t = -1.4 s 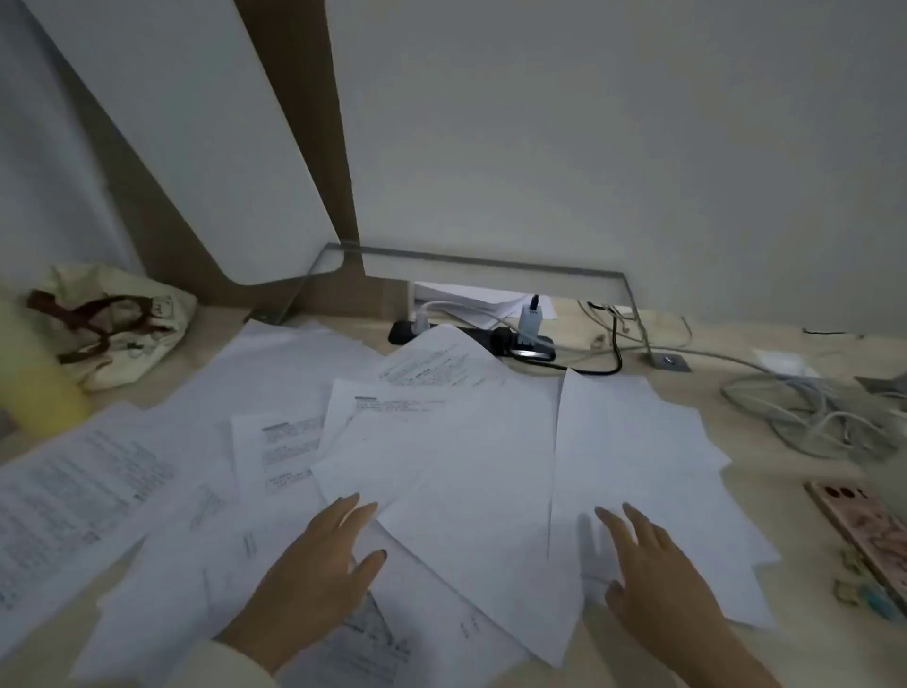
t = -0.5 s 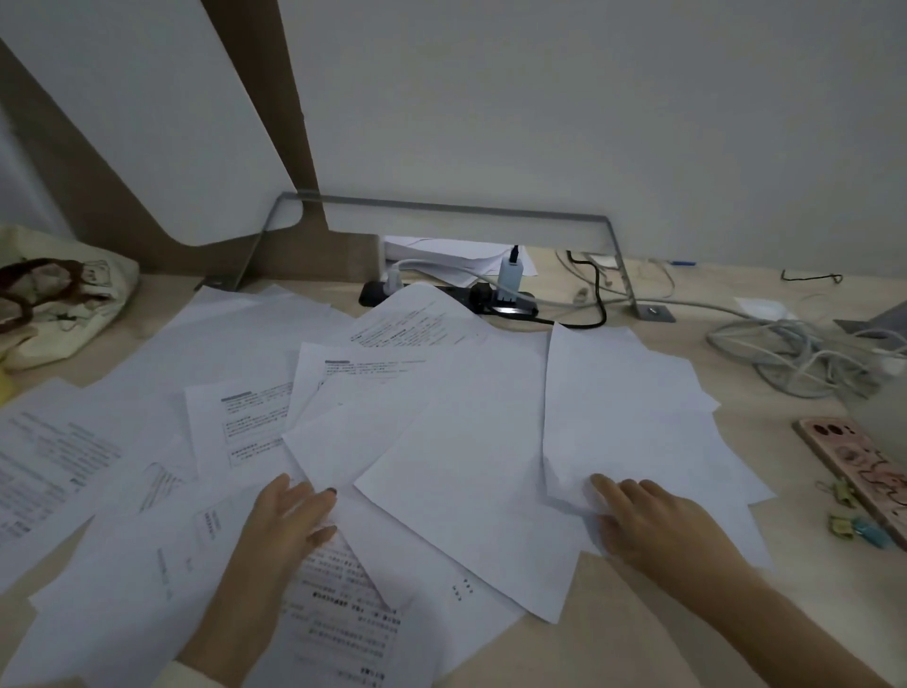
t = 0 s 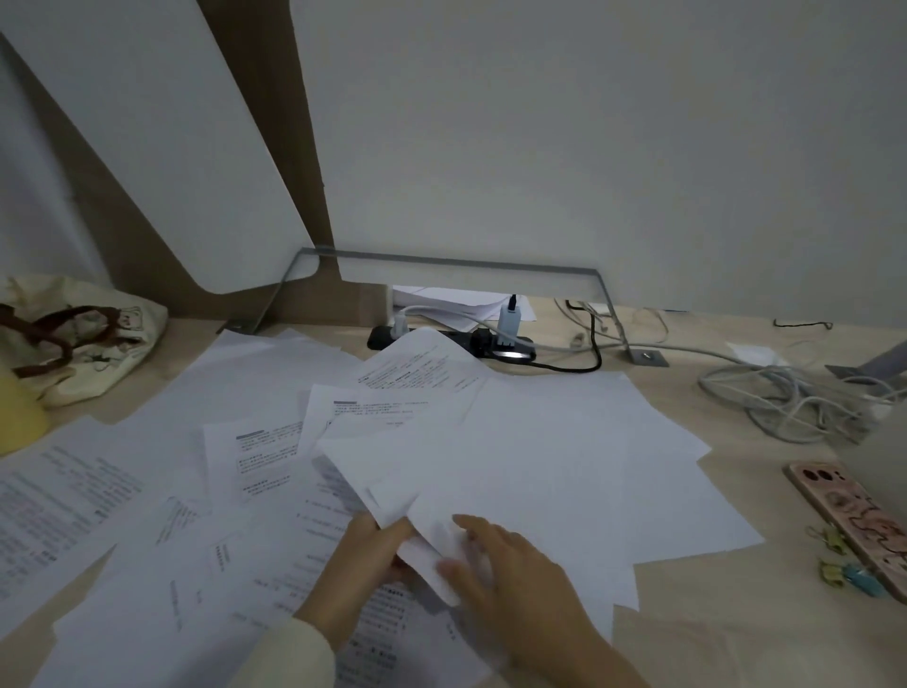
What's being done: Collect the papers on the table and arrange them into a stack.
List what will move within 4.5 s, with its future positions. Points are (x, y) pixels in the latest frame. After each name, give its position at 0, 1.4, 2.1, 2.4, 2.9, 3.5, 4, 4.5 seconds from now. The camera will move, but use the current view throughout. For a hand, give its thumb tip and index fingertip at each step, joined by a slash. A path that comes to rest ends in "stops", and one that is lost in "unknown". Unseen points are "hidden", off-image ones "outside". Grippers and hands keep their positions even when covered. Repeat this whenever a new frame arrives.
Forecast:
bunch of white printed papers: (503, 475) (450, 343) (459, 443) (421, 465) (437, 482) (455, 508) (488, 490) (416, 528)
left hand: (431, 502)/(433, 500) (268, 412)/(318, 361) (384, 468)/(385, 449) (356, 462)/(356, 427) (313, 434)/(334, 410) (356, 484)/(362, 445) (322, 484)/(331, 445) (331, 467)/(337, 448)
right hand: (429, 561)/(445, 501) (642, 292)/(604, 270) (581, 519)/(599, 506) (607, 469)/(643, 425) (516, 423)/(513, 432) (553, 457)/(530, 468) (568, 458)/(546, 458) (491, 490)/(490, 493)

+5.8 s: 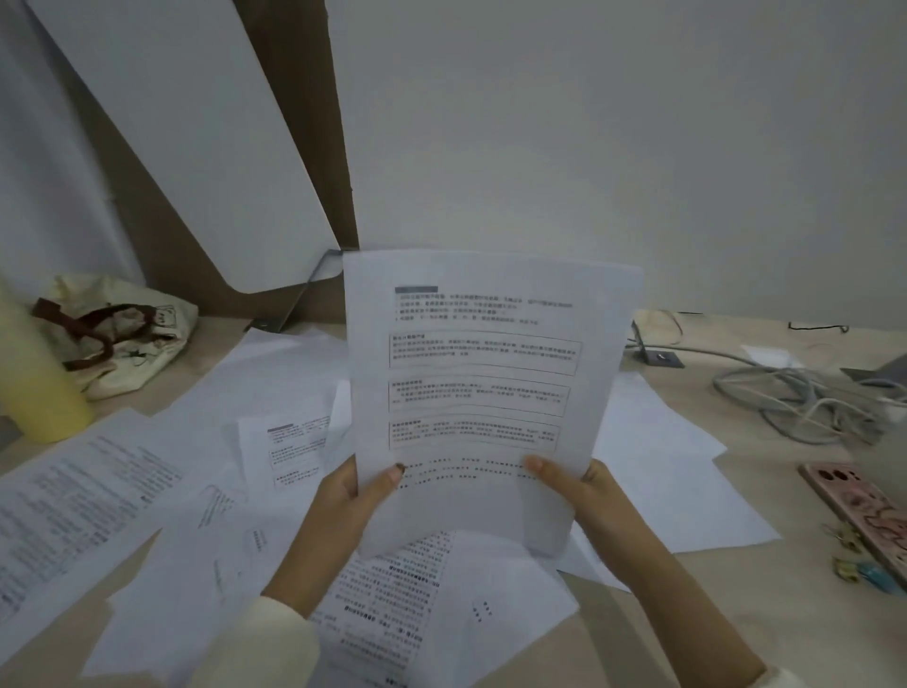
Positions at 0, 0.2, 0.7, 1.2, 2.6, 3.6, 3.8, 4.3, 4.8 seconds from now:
bunch of white printed papers: (482, 397) (494, 399) (696, 567) (758, 665) (692, 571) stops
bunch of white printed papers: hidden hidden (421, 533) (421, 533) (367, 538) (382, 465) (397, 484) (368, 485) (353, 546)
left hand: (402, 462)/(406, 435) (412, 450)/(423, 428) (586, 555)/(588, 587) (654, 644)/outside (288, 576)/(264, 551) (241, 546)/(252, 522) (158, 542)/(171, 544) (233, 568)/(249, 540) (178, 533)/(203, 510)
right hand: (521, 454)/(513, 435) (552, 439)/(547, 429) (785, 562)/(764, 572) (842, 654)/(850, 651) (451, 486)/(461, 496) (530, 492)/(513, 472) (583, 444)/(572, 416) (512, 451)/(493, 440) (471, 476)/(460, 480)

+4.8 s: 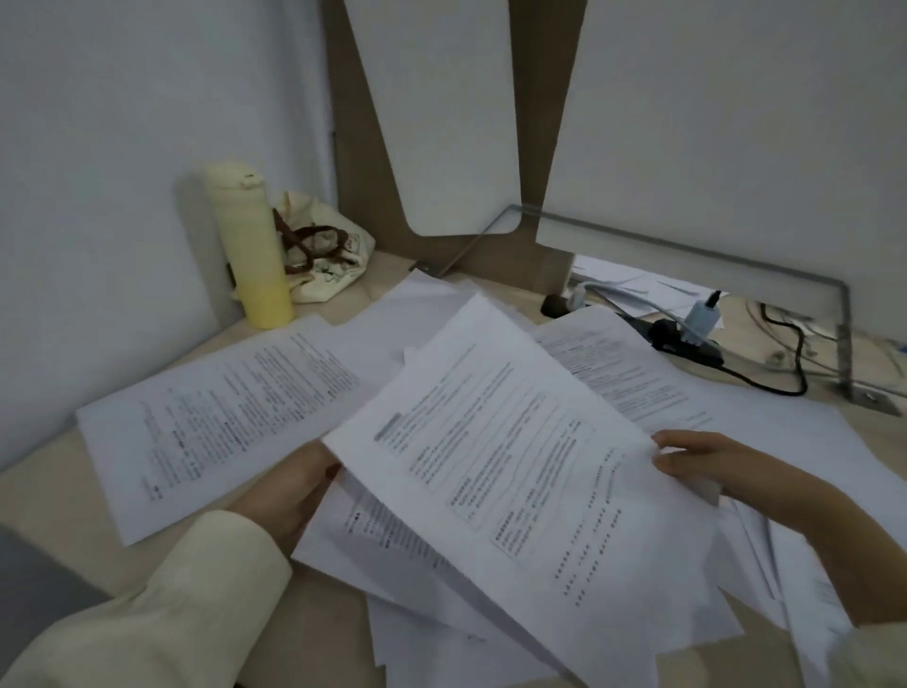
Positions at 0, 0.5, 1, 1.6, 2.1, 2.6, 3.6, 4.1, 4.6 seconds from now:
bunch of white printed papers: (517, 489) (484, 520) (572, 425) (577, 443) (540, 520) (451, 487) (574, 473) (551, 466) (557, 342)
left hand: (374, 428)/(389, 416) (390, 462)/(405, 422) (383, 408)/(390, 395) (408, 435)/(393, 400) (395, 460)/(377, 443) (383, 377)/(406, 379) (425, 418)/(430, 418) (495, 429)/(498, 402) (457, 354)/(466, 305)
right hand: (646, 461)/(630, 462) (555, 448)/(550, 400) (633, 412)/(627, 407) (609, 416)/(597, 411) (569, 438)/(565, 416) (505, 395)/(496, 380) (647, 459)/(632, 446) (626, 439)/(609, 434) (625, 382)/(603, 348)

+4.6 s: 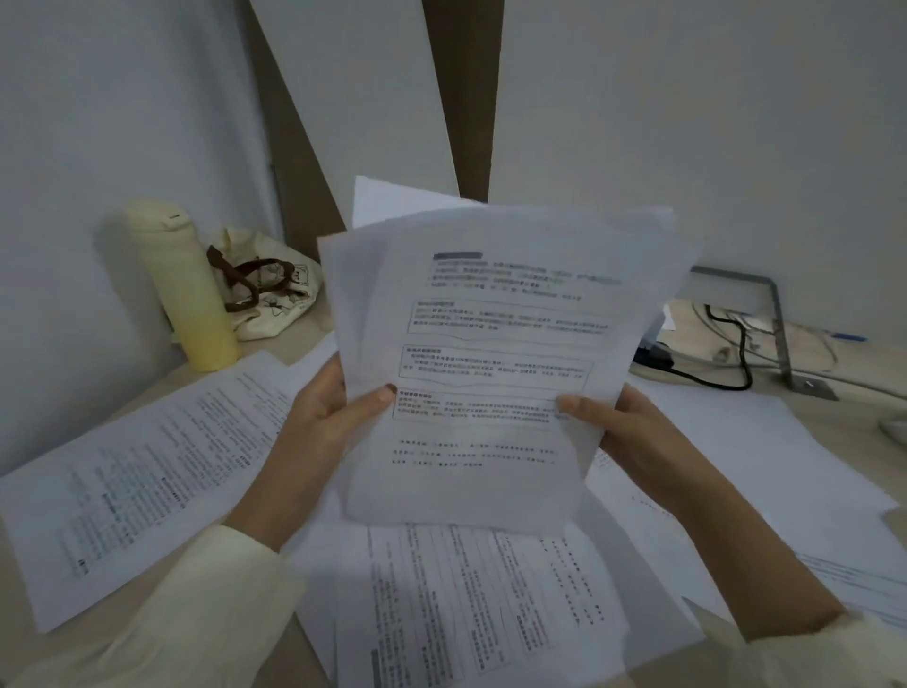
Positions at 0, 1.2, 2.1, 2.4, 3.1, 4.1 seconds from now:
bunch of white printed papers: (489, 369) (500, 362) outside outside outside (786, 610)
left hand: (391, 388)/(395, 338) (423, 449)/(426, 401) (827, 642)/outside outside outside (346, 641)/(319, 515)
right hand: (563, 400)/(543, 367) (544, 437)/(530, 421) outside outside outside (455, 530)/(464, 460)

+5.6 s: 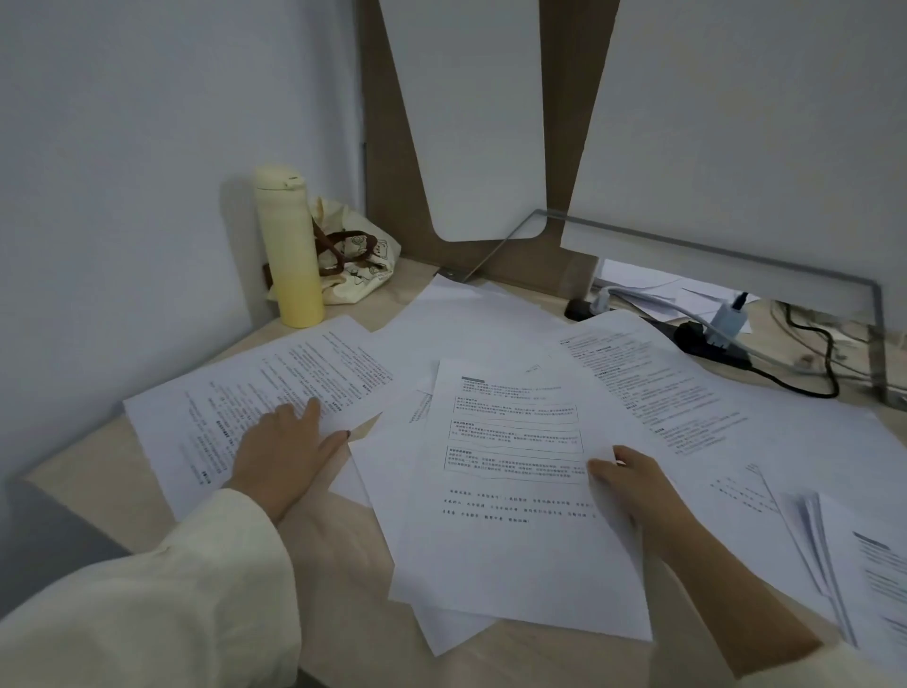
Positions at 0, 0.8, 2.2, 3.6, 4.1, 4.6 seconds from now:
white sheet with boxed text: (517, 489) (518, 492) (539, 400) hidden hidden hidden
white sheet with dense text: (262, 397) (413, 399) (532, 431) (510, 495) (504, 493) (509, 500)
white sheet with dense text: (652, 383) (652, 383) (652, 383) (652, 376) (654, 382) (645, 353)
left hand: (344, 423)/(312, 387) (378, 422)/(418, 409) (458, 374)/(460, 360) (425, 445)/(419, 426) (424, 443)/(417, 424) (416, 443)/(403, 384)
right hand: (593, 466)/(605, 476) (592, 461)/(588, 475) (608, 410)/(606, 371) (652, 459)/(673, 426) (664, 464)/(667, 435) (652, 399)/(628, 385)

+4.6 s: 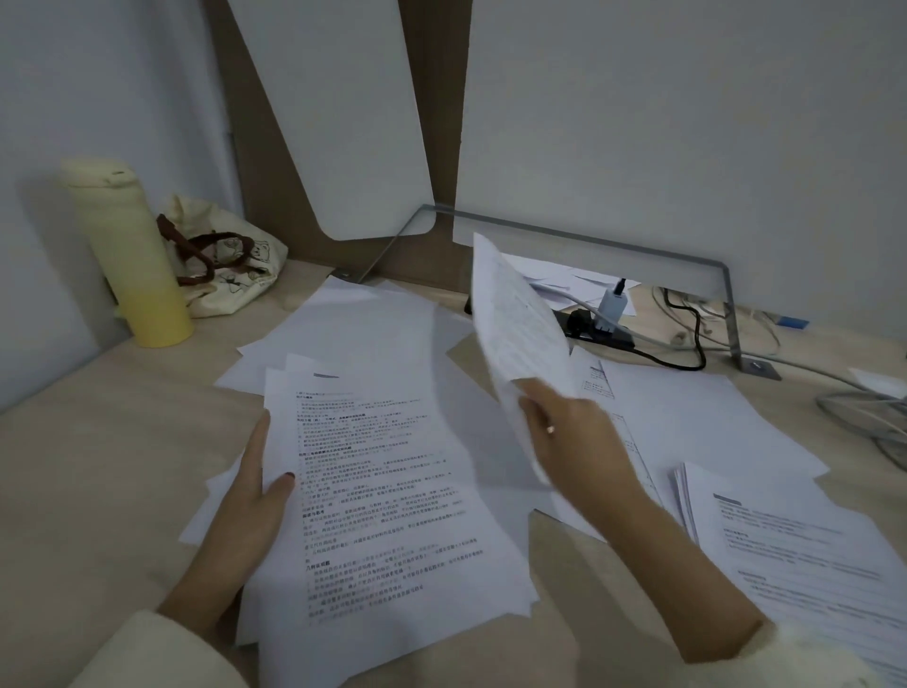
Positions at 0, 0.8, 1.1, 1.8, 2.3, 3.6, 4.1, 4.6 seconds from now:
white sheet with dense text: (390, 518) (347, 616) (355, 651) hidden hidden hidden hidden hidden
white sheet with dense text: (522, 348) (366, 475) (344, 492) (268, 527) (272, 531) (167, 566) (245, 559) (139, 645)
white sheet printed on one side: hidden (470, 430) (470, 430) (454, 473) (453, 481) (348, 561) (376, 487) (322, 526)
left hand: (292, 467)/(275, 403) (312, 477)/(278, 418) (277, 478)/(272, 445) (179, 515)/(179, 480) (181, 511)/(178, 477) (245, 504)/(259, 504) (204, 476)/(253, 491) (217, 470)/(261, 487)
right hand: (527, 394)/(506, 381) (301, 547)/(280, 525) (426, 470)/(416, 457) (529, 464)/(538, 465) (529, 484)/(545, 479) (427, 562)/(418, 524) (486, 460)/(492, 470) (207, 509)/(253, 485)

